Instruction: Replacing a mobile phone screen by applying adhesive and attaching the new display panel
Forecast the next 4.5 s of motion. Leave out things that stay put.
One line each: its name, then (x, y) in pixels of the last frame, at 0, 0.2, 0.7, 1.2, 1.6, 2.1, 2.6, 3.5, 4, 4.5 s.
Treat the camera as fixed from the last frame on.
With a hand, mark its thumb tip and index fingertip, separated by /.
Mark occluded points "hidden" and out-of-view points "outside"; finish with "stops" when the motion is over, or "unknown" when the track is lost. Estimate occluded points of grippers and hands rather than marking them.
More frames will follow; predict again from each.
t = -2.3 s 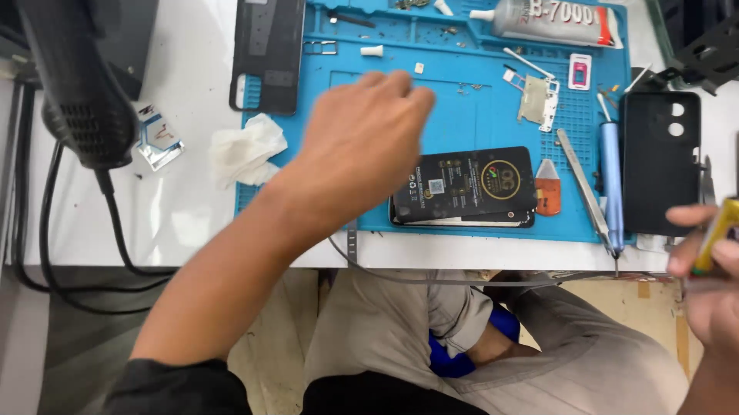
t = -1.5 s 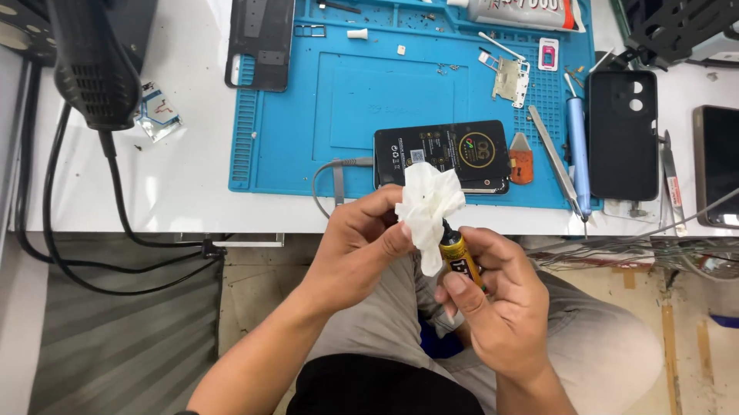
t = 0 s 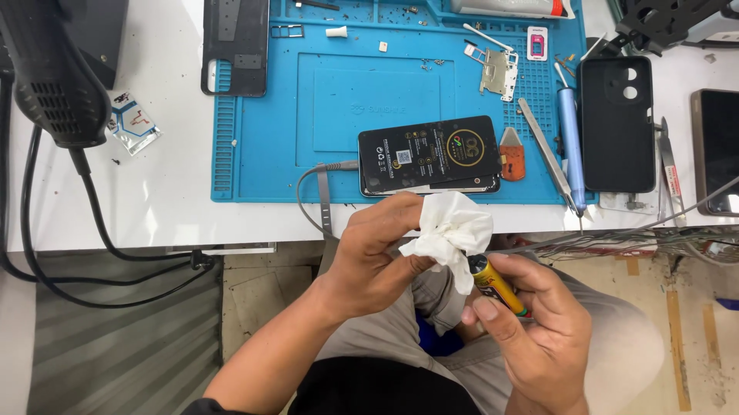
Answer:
crumpled white tissue: (451, 234) (457, 258) (459, 274) (427, 242) (412, 229) (455, 258) (403, 228) (223, 139) (206, 133) (190, 128)
yellow glue tube: (497, 287) (501, 290) (489, 297) (484, 292) (519, 285) (512, 289) (516, 291) (530, 260) (586, 242) (584, 203)
new phone display panel: (428, 154) (428, 154) (428, 154) (428, 154) (428, 154) (428, 154) (428, 154) (428, 154) (428, 154) (458, 150)
left hand: (438, 254)/(448, 216) (446, 270)/(449, 236) (440, 265)/(434, 265) (437, 233)/(415, 233) (399, 214)/(409, 215) (440, 247)/(466, 231) (420, 218)/(420, 203) (218, 134)/(212, 119) (277, 119)/(225, 25) (445, 192)/(448, 120)
right hand: (480, 302)/(493, 261) (481, 299)/(493, 265) (485, 299)/(478, 270) (480, 297)/(475, 264) (494, 287)/(512, 252) (488, 290)/(498, 257) (499, 290)/(506, 267) (538, 269)/(533, 223) (584, 258)/(602, 235) (586, 216)/(597, 207)

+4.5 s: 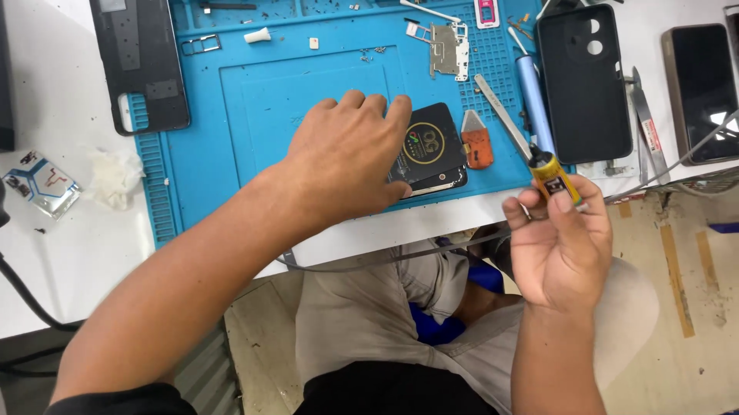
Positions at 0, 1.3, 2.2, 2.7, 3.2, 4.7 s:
yellow glue tube: (555, 182) (557, 138) (484, 165) (436, 186) (382, 196) (376, 195)
new phone display panel: (413, 145) (428, 146) (284, 179) (262, 175) (284, 160) (298, 161)
left hand: (407, 193)/(397, 115) (407, 195)/(408, 116) (340, 217)/(296, 94) (314, 229)/(273, 87) (309, 213)/(277, 80) (316, 211)/(282, 91)
right hand: (558, 197)/(569, 184) (558, 157)/(573, 141) (497, 174)/(495, 155) (434, 199)/(447, 174) (377, 203)/(389, 179) (366, 199)/(376, 182)

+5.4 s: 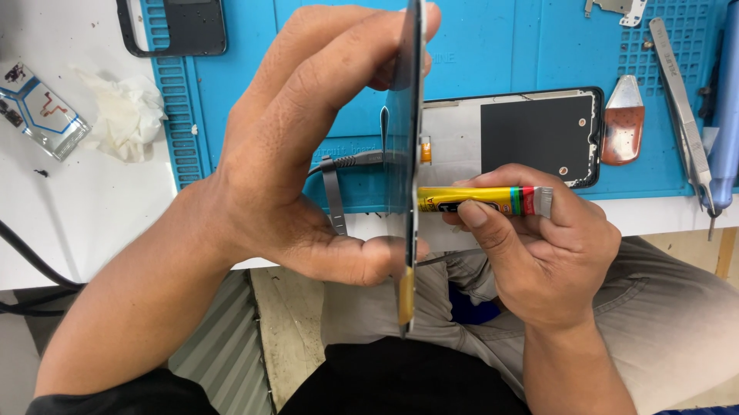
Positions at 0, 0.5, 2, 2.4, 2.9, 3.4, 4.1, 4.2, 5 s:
yellow glue tube: (479, 201) (484, 193) (499, 172) (507, 176) (516, 174) (530, 173) (543, 174) (545, 174) (556, 173)
left hand: (425, 241)/(409, 29) (414, 246)/(392, 35) (410, 255)/(397, 44) (400, 265)/(400, 44) (410, 249)/(402, 46) (412, 258)/(399, 45) (409, 255)/(402, 46) (407, 260)/(402, 46) (422, 252)/(407, 44)
right hand: (466, 203)/(481, 181) (466, 196)/(479, 176) (478, 174)/(491, 160) (487, 173)/(504, 160) (498, 169)/(515, 158) (513, 166)/(529, 155) (526, 165)/(543, 159) (529, 165)/(546, 160) (539, 165)/(554, 157)

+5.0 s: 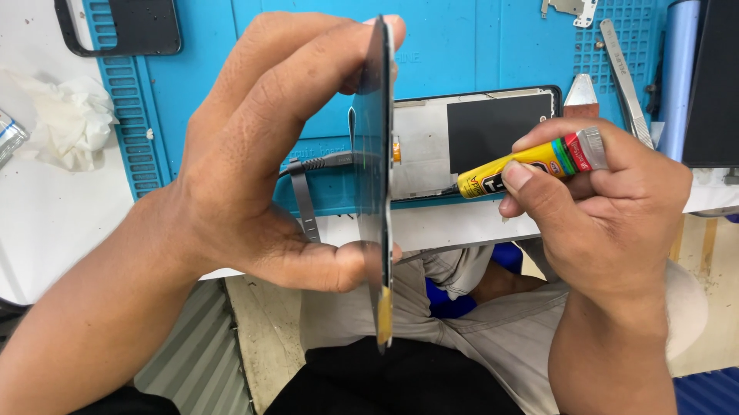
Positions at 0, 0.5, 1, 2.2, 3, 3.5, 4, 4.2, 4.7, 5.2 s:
yellow glue tube: (523, 167) (533, 166) (548, 164) (578, 160) (598, 159) (609, 160) (624, 159) (631, 158) (643, 157) (658, 155)
new phone display panel: (374, 179) (372, 182) (369, 186) (357, 188) (351, 191) (347, 190) (345, 192) (343, 192) (339, 193) (333, 193)
left hand: (397, 250)/(372, 40) (395, 242)/(377, 40) (392, 244)/(372, 44) (387, 249)/(369, 41) (388, 249)/(370, 38) (391, 253)/(364, 44) stops
right hand: (507, 160)/(521, 152) (518, 159)/(530, 153) (533, 159)/(546, 151) (563, 152)/(573, 147) (587, 151)/(595, 146) (598, 151)/(606, 149) (610, 150)/(620, 147) (624, 153)/(628, 147) (634, 154)/(638, 146) (651, 150)/(653, 142)

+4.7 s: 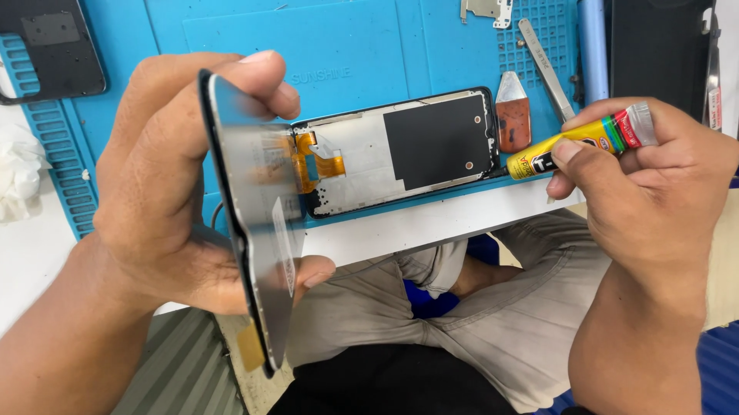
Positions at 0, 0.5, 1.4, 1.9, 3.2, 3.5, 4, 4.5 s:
yellow glue tube: (572, 144) (583, 141) (575, 128) (575, 126) (617, 151) (422, 161) (367, 147) (364, 145)
new phone display panel: (256, 217) (251, 217) (255, 218) (256, 219) (263, 222) (266, 217) (280, 224) (280, 224)
left hand: (318, 271)/(258, 77) (319, 271)/(258, 75) (319, 271)/(260, 82) (321, 272)/(260, 75) (325, 270)/(261, 88) (334, 264)/(265, 76) (336, 264)/(274, 81) (337, 269)/(271, 85)
right hand: (563, 143)/(565, 135) (577, 137)/(578, 129) (570, 121)/(563, 117) (569, 118)/(567, 109) (599, 160)/(640, 136) (415, 166)/(435, 148) (368, 157)/(383, 143) (363, 153)/(378, 138)

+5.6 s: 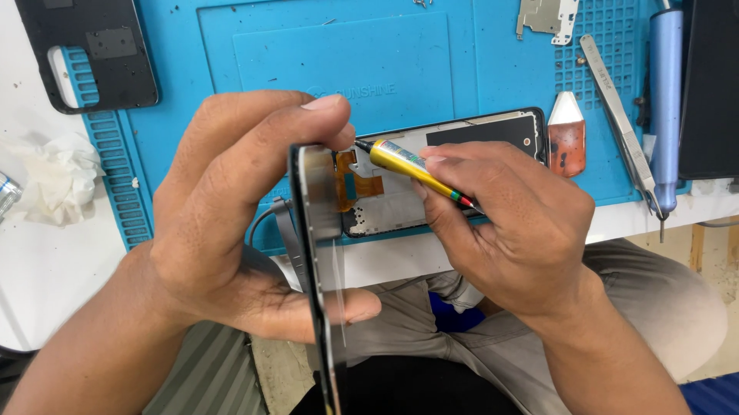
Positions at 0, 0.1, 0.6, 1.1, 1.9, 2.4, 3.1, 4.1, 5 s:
yellow glue tube: (418, 171) (420, 171) (438, 170) (457, 170) (482, 166) (499, 165) (522, 165) (556, 162) (587, 160)
right hand: (429, 177)/(433, 167) (430, 177)/(437, 167) (450, 174)/(456, 164) (463, 171)/(474, 165) (485, 168)/(503, 162) (498, 164)/(515, 161) (520, 163)/(540, 160) (548, 162)/(573, 158) (574, 158)/(604, 156)

